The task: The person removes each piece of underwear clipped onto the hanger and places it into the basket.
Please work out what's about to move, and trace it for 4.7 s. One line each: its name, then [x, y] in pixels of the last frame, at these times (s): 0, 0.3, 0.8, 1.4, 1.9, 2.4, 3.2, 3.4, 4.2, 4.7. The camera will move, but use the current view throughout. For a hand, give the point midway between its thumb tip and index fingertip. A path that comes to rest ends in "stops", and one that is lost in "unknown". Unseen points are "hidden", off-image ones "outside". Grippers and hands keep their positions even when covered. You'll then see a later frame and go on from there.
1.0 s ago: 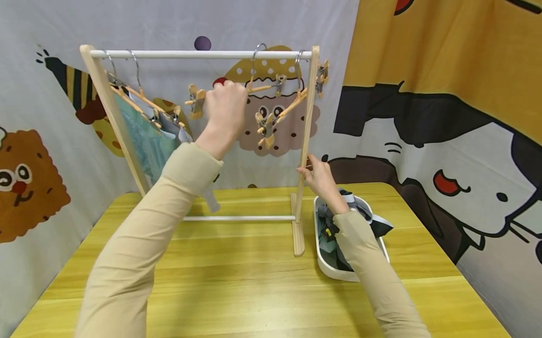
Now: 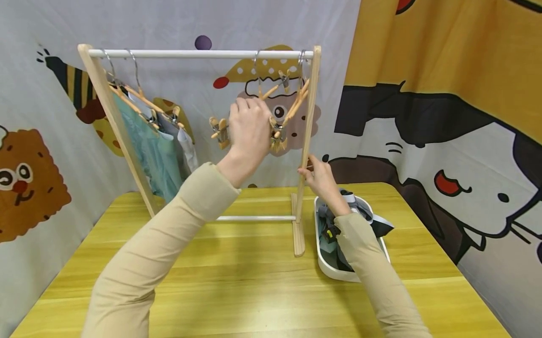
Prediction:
wooden clip hanger: [142, 97] [142, 97] [142, 97] [149, 100] [149, 100] [148, 101] [165, 97] [169, 100] [193, 132] [202, 143]
light gray underwear: [185, 150] [185, 150] [185, 150] [191, 165] [189, 165] [189, 168] [194, 159] [195, 160] [216, 175] [219, 187]
left hand: [257, 106] [252, 105] [195, 85] [151, 91] [153, 102] [153, 105] [163, 102] [166, 106] [187, 146] [197, 163]

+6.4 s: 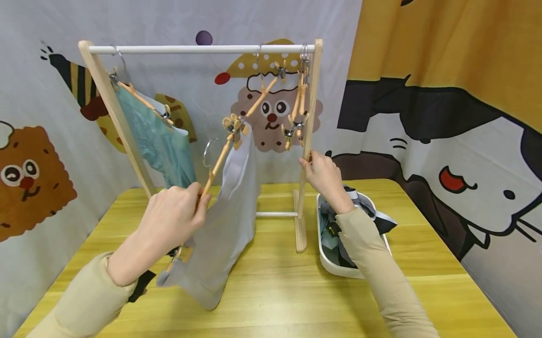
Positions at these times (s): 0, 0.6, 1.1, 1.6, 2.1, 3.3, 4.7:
wooden clip hanger: [211, 178] [229, 199] [241, 205] [240, 205] [239, 204] [240, 194] [241, 191]
light gray underwear: [220, 227] [233, 241] [244, 245] [243, 247] [241, 246] [238, 243] [230, 249]
left hand: [203, 202] [218, 221] [227, 226] [222, 227] [223, 223] [219, 210] [221, 207]
right hand: [303, 160] [293, 151] [289, 146] [289, 151] [293, 153] [303, 154] [306, 153]

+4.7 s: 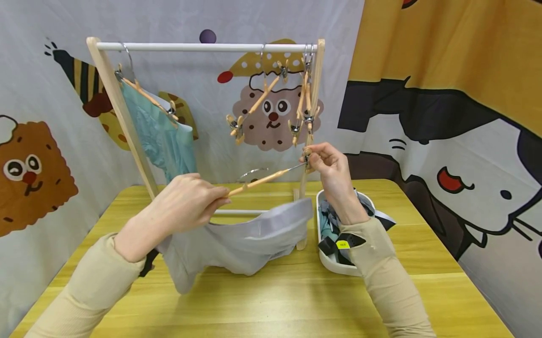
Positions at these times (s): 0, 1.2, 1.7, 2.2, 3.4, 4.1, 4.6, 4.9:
wooden clip hanger: [245, 188] [255, 187] [262, 184] [265, 184] [253, 191] [233, 189] [214, 169] [211, 147]
light gray underwear: [235, 243] [210, 267] [216, 266] [218, 279] stops
left hand: [225, 203] [221, 190] [202, 194] [204, 197] [224, 198] [205, 199] [192, 184] [187, 162]
right hand: [308, 151] [280, 179] [287, 178] [290, 179] [275, 183] [311, 142] [305, 144] [305, 145]

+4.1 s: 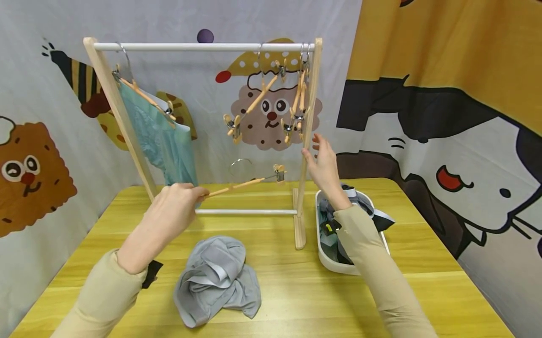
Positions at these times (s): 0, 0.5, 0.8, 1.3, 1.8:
wooden clip hanger: [231, 189] [212, 169] [208, 147] [210, 106] [225, 82]
left hand: [203, 199] [190, 184] [185, 162] [181, 125] [202, 101]

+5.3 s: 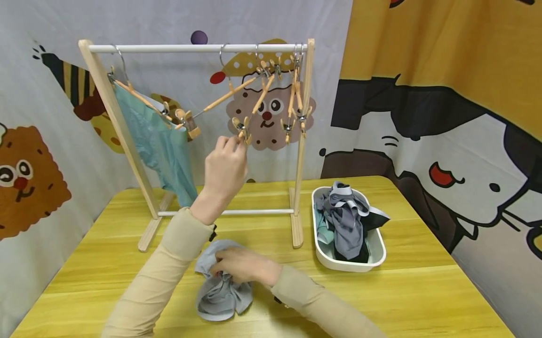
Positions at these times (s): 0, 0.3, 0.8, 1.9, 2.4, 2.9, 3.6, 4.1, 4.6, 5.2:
light gray underwear: [223, 284] [241, 274] [286, 242] [339, 234] [336, 234] [331, 238] stops
left hand: [244, 146] [257, 152] [282, 157] [304, 150] [304, 151] [304, 151] [291, 158] [262, 146] [135, 78] [163, 102]
right hand: [227, 276] [243, 262] [291, 229] [348, 229] [343, 232] [321, 168] [303, 143] stops

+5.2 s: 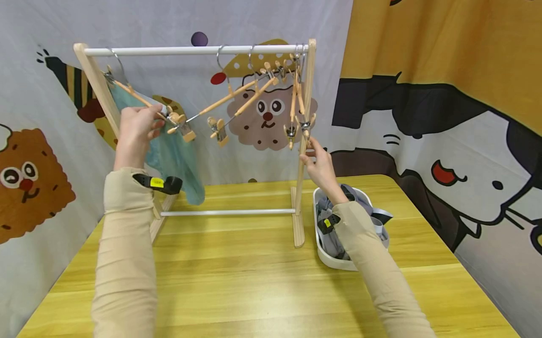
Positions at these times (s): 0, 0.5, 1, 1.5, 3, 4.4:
wooden clip hanger: [137, 97] [144, 95] [153, 94] [164, 103] [190, 174] [231, 196]
teal underwear: [172, 153] [177, 155] [176, 152] [180, 163] [204, 213] [217, 246]
left hand: [164, 105] [165, 102] [166, 108] [169, 118] [191, 187] [201, 225]
right hand: [304, 145] [303, 147] [304, 146] [303, 150] [305, 155] [286, 157]

